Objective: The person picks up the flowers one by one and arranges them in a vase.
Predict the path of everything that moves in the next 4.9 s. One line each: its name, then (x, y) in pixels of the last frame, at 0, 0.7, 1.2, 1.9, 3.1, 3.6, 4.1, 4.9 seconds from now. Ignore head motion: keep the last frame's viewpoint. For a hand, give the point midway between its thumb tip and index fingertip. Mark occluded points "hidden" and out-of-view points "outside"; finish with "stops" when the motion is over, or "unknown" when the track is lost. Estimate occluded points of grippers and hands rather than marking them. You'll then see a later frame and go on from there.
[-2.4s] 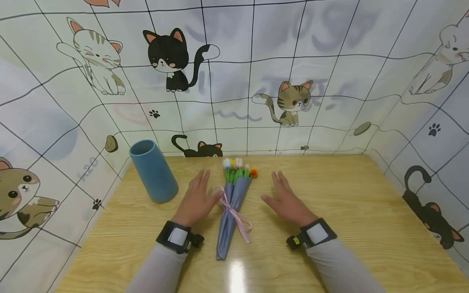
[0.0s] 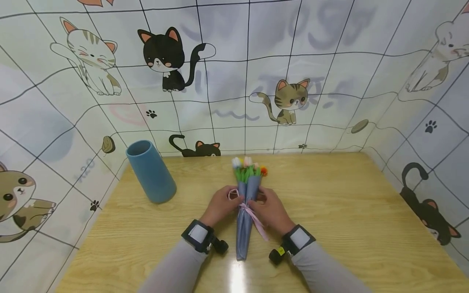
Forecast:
blue-gray wrapping paper: (245, 212) (255, 207) stops
pink ribbon: (245, 206) (255, 201) stops
left hand: (245, 193) (253, 191) (251, 189) (246, 196) (248, 207) (244, 204) (241, 201) (236, 198)
right hand: (253, 194) (265, 189) (265, 189) (274, 185) (266, 212) (269, 212) (273, 210) (280, 207)

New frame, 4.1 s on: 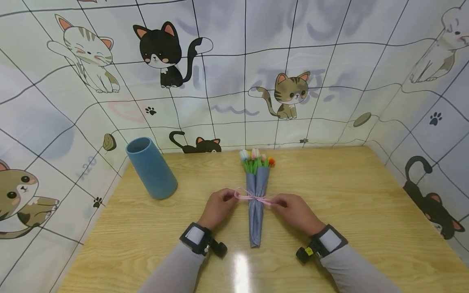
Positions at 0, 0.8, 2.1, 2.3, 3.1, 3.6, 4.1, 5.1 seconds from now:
left hand: (241, 197) (236, 194) (238, 190) (244, 194) (242, 196) (241, 195) (239, 194) (228, 187)
right hand: (273, 206) (280, 203) (273, 210) (267, 208) (272, 207) (276, 207) (280, 209) (285, 211)

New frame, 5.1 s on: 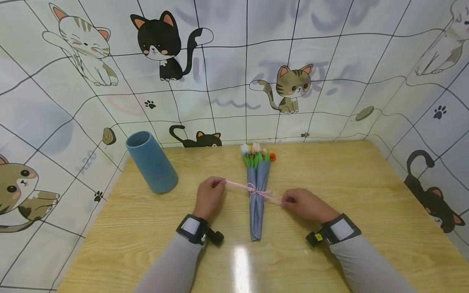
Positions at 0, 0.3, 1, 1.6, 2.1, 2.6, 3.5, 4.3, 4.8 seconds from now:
left hand: (228, 181) (226, 181) (217, 178) (250, 188) (251, 192) (244, 189) (234, 187) (225, 193) (229, 184)
right hand: (286, 206) (286, 206) (296, 205) (271, 198) (273, 202) (281, 199) (292, 197) (302, 201) (296, 188)

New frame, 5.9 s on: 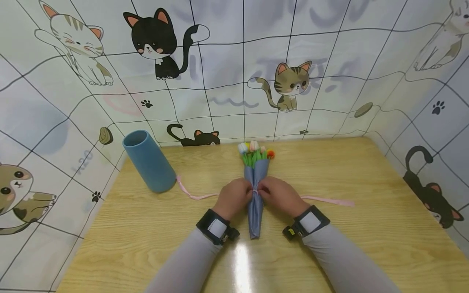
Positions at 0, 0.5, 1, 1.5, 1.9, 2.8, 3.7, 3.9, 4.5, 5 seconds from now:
pink ribbon: (255, 191) (256, 191) (255, 191) (256, 192) (256, 192) (259, 188) (258, 190) (257, 189) (267, 194) (270, 198)
left hand: (254, 192) (252, 193) (247, 195) (247, 194) (253, 193) (256, 188) (228, 186) (223, 186) (204, 185) (184, 184)
right hand: (262, 192) (265, 192) (271, 195) (269, 193) (261, 194) (267, 188) (300, 182) (304, 182) (317, 191) (337, 196)

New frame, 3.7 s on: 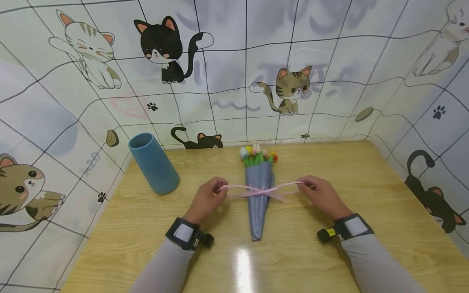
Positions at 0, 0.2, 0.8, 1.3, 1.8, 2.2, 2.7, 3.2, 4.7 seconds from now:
pink ribbon: (259, 191) (258, 190) (267, 196) (269, 201) (271, 200) (271, 199) (218, 202) stops
left hand: (230, 187) (224, 186) (206, 186) (187, 185) (179, 192) (179, 195) (196, 176) (237, 179) (252, 188)
right hand: (301, 185) (305, 184) (318, 194) (338, 198) (348, 200) (348, 198) (333, 173) (279, 179) (270, 187)

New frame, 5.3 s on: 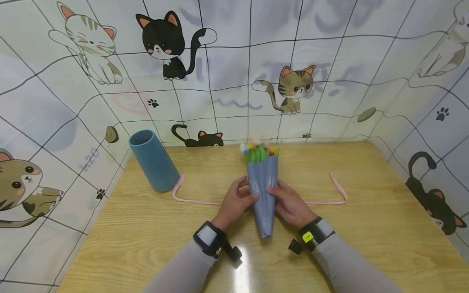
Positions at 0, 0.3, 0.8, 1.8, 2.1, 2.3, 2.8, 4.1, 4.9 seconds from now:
blue-gray wrapping paper: (264, 194) (265, 192) (266, 190) (259, 187) (259, 187) (259, 185) (255, 181) (274, 187) (278, 195)
bunch of colorful tulips: (259, 151) (261, 143) (264, 137) (269, 144) (265, 149) (265, 149) (266, 146) (255, 154) (255, 154)
left hand: (255, 185) (258, 187) (258, 186) (250, 186) (253, 186) (258, 188) (266, 198) (282, 210) (279, 218)

